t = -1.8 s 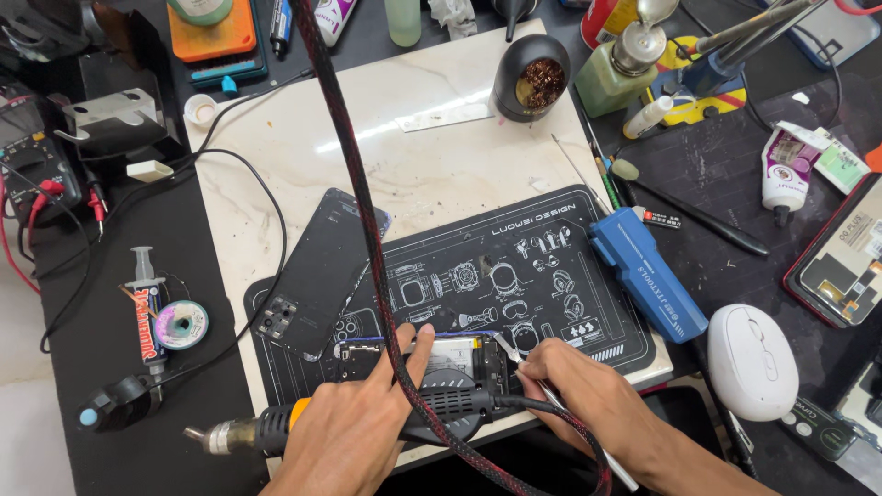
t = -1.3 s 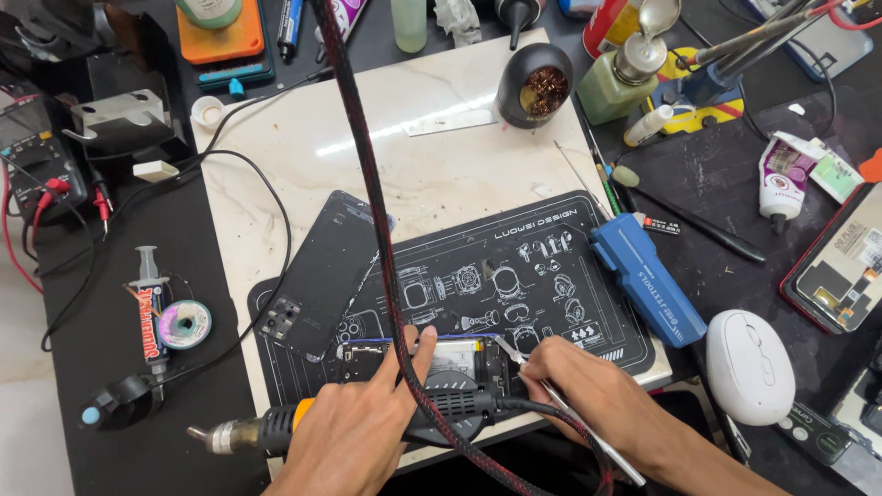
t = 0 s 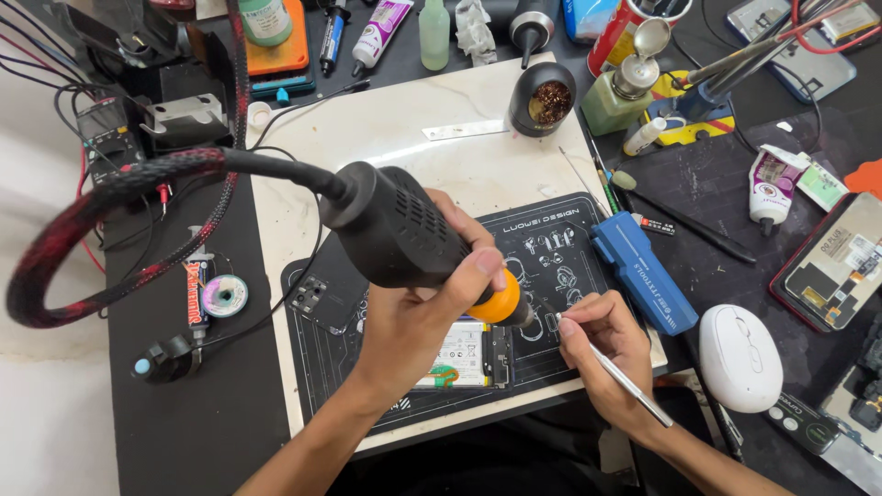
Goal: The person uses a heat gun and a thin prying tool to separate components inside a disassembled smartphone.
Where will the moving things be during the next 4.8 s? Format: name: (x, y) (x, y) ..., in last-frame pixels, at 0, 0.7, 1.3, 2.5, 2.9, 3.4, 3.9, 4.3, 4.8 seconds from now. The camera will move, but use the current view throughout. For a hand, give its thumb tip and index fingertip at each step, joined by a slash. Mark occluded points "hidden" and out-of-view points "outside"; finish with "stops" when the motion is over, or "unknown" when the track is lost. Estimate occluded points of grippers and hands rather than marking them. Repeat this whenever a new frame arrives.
black and orange heat gun: (427, 252) (405, 253) (412, 254) (408, 260) (412, 259) (413, 259) (416, 259) (397, 259) (353, 259)
thin silver prying tool: (609, 366) (607, 366) (605, 368) (603, 367) (603, 366) (603, 365) (600, 364) (561, 373) (559, 340)
opened smartphone with exposed battery: (438, 355) (438, 355) (438, 355) (438, 355) (438, 355) (438, 355) (438, 355) (440, 357) (435, 335)
left hand: (489, 258)/(464, 227) (462, 261)/(441, 234) (468, 261)/(447, 238) (464, 264)/(447, 241) (470, 265)/(450, 243) (473, 265)/(453, 242) (474, 266)/(454, 245) (458, 263)/(438, 240) (428, 254)/(402, 228)
right hand: (563, 327)/(570, 325) (563, 329)/(570, 327) (563, 331)/(569, 329) (562, 333)/(569, 331) (562, 333)/(569, 329) (562, 332)/(568, 330) (562, 332)/(568, 328) (504, 408)/(542, 358) (503, 385)/(550, 329)

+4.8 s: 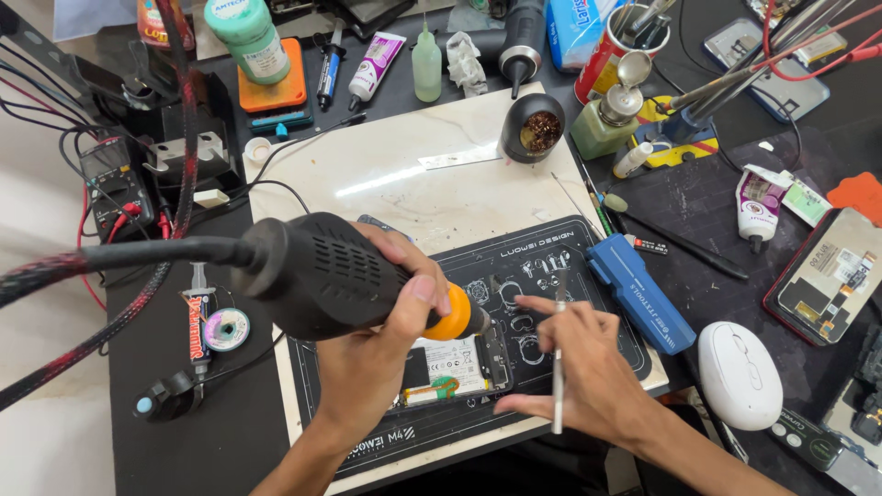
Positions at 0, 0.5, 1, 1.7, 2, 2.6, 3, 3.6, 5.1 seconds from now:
black and orange heat gun: (356, 287) (391, 267) (357, 350) (333, 396) (340, 393) stops
thin silver prying tool: (558, 358) (603, 348) (589, 371) (570, 367) (572, 359) (571, 356) (575, 362) (573, 383) (577, 370)
left hand: (429, 280)/(403, 255) (452, 265)/(441, 257) (435, 366)/(405, 331) (386, 427)/(405, 319) (372, 420)/(414, 325) (376, 416)/(415, 321) (365, 415)/(414, 323) (357, 395)/(420, 312) (366, 395)/(419, 319)
right hand: (504, 404)/(549, 348) (569, 328)/(577, 335) (553, 349)/(550, 325) (535, 358)/(541, 348) (538, 358)/(547, 346) (540, 356)/(541, 340) (540, 358)/(547, 346) (542, 380)/(545, 364) (540, 367)/(553, 357)

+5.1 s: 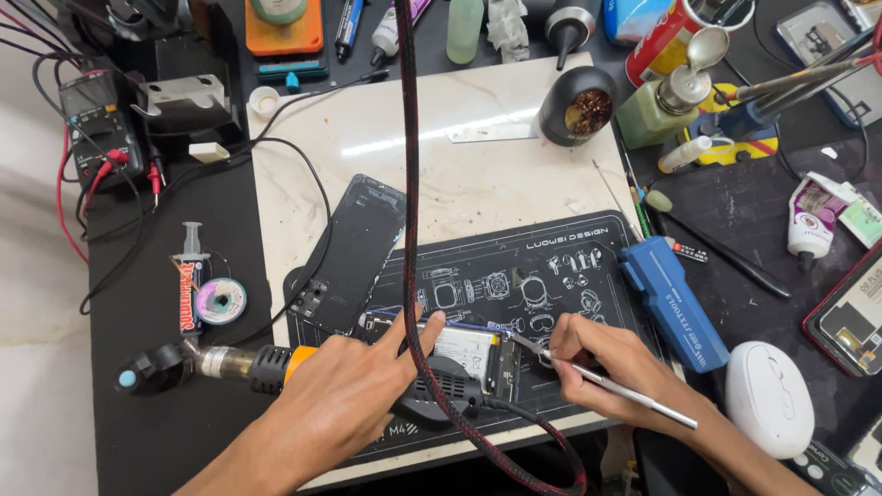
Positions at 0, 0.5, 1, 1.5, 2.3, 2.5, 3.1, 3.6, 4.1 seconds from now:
right hand: (557, 371)/(573, 362) (555, 371)/(570, 360) (555, 373)/(569, 363) (553, 377)/(564, 365) (545, 375)/(563, 363) stops

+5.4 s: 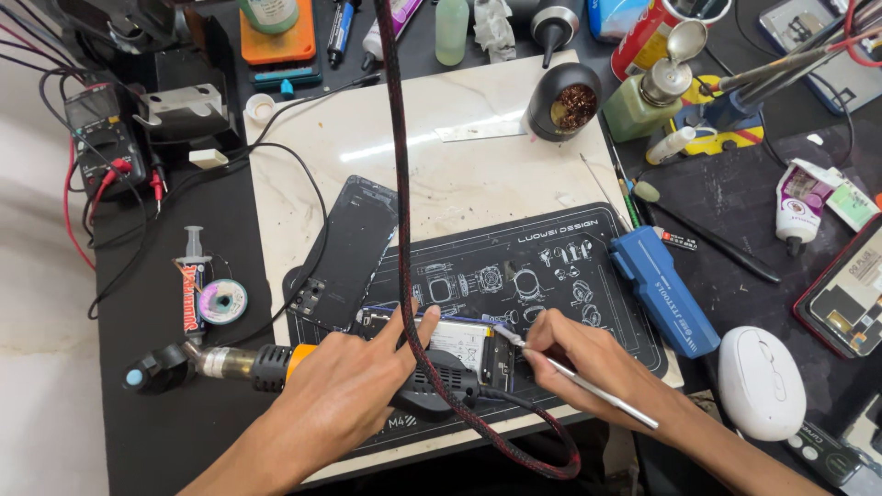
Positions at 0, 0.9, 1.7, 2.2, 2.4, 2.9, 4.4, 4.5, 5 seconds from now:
thin silver prying tool: (573, 376) (562, 416) (565, 405) (559, 408) (560, 407) (612, 387) (617, 409) (609, 408) (561, 412)
right hand: (529, 362)/(545, 355) (531, 402)/(533, 372) (532, 381)/(532, 358) (529, 384)/(533, 369) (529, 388)/(529, 364) (568, 356)/(576, 349) (598, 406)/(601, 384) (582, 397)/(587, 374) (532, 408)/(546, 383)

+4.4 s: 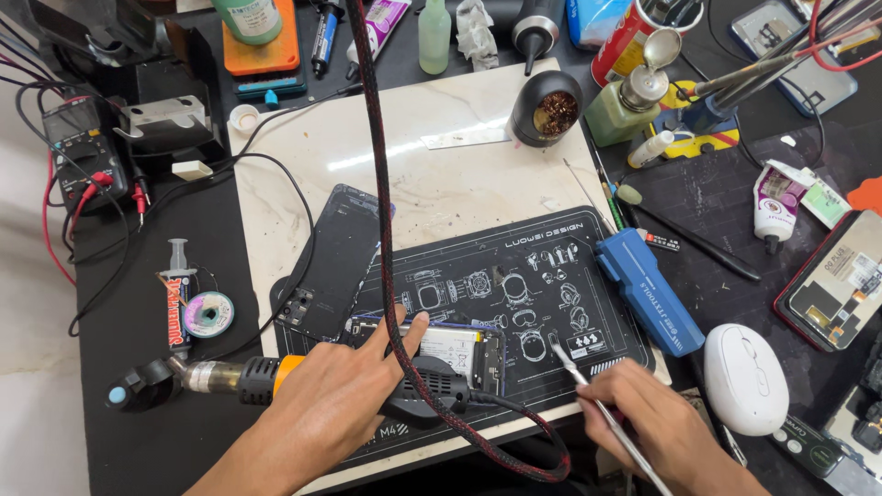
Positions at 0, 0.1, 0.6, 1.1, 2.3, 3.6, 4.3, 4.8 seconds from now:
black and orange heat gun: (331, 384) (334, 384) (333, 387) (331, 385) (341, 406) (342, 406) (341, 407) (347, 368)
thin silver prying tool: (604, 411) (595, 409) (548, 415) (544, 412) (545, 408) (552, 408) (575, 385) (591, 423)
opened smartphone with exposed battery: (426, 354) (428, 354) (428, 356) (427, 356) (435, 369) (437, 366) (436, 370) (440, 360)
left hand: (356, 397)/(418, 313) (358, 397)/(422, 312) (361, 398)/(422, 313) (361, 395)/(419, 315) (369, 419)/(418, 326) (367, 421)/(413, 325) (365, 418)/(413, 332) (375, 380)/(445, 313)
right hand: (586, 408)/(588, 386) (569, 399)/(574, 377) (520, 412)/(533, 387) (518, 409)/(524, 381) (516, 408)/(529, 384) (526, 396)/(531, 380) (544, 382)/(542, 363) (557, 419)/(565, 404)

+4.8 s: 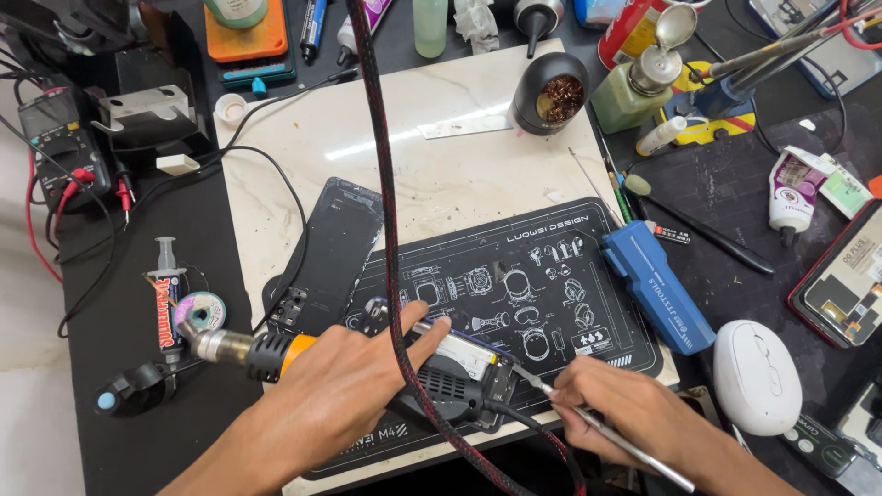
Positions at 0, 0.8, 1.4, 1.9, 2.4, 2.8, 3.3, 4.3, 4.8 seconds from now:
black and orange heat gun: (342, 369) (341, 445) (342, 442) (353, 431) (287, 328) (336, 295) (279, 267) (333, 286) (297, 269)
thin silver prying tool: (595, 423) (551, 406) (537, 397) (559, 395) (550, 391) (548, 378) (551, 376) (550, 376) (556, 380)
left hand: (370, 381)/(443, 311) (362, 458)/(428, 374) (364, 456)/(423, 376) (386, 463)/(435, 373) (391, 317)/(352, 298) (416, 282)/(391, 280) (353, 247)/(325, 244) (404, 273)/(381, 267) (372, 252)/(346, 246)
right hand: (560, 418)/(568, 404) (512, 394)/(514, 377) (498, 388)/(500, 371) (514, 376)/(527, 369) (510, 366)/(520, 359) (512, 356)/(525, 350) stops

